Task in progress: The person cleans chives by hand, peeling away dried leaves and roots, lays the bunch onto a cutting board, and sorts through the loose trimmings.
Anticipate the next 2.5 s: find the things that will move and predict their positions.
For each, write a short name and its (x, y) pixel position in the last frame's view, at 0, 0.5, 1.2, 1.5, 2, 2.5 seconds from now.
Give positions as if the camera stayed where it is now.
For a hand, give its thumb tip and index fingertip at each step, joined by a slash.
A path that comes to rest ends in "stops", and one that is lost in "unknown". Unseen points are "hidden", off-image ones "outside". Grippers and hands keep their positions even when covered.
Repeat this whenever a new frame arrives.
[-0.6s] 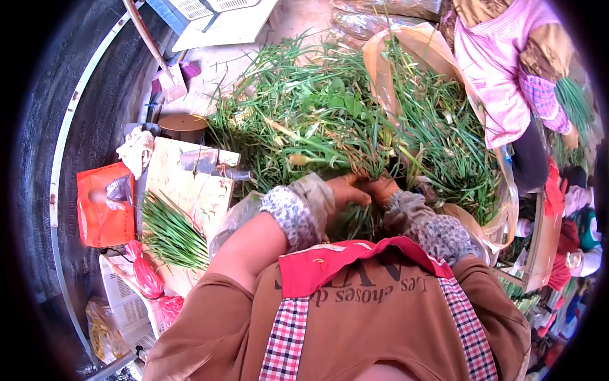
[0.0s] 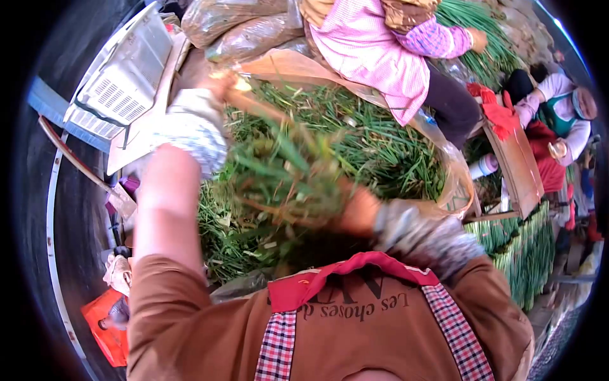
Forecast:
translucent orange plastic bag: (357, 129) (359, 165) (338, 133) (340, 147) (316, 107) (316, 107)
handful of chive trimmings: (284, 179) (350, 119) (365, 128) hidden hidden hidden
left hand: (233, 81)/(229, 80) (224, 92)/(226, 97) (256, 91)/(257, 95) (275, 94)/(270, 85) (228, 154)/(206, 148) (239, 141)/(217, 133)
right hand: (323, 198)/(303, 177) (431, 106)/(411, 101) (391, 123)/(399, 118) (391, 128)/(400, 122) (249, 163)/(249, 158) (258, 127)/(274, 115)

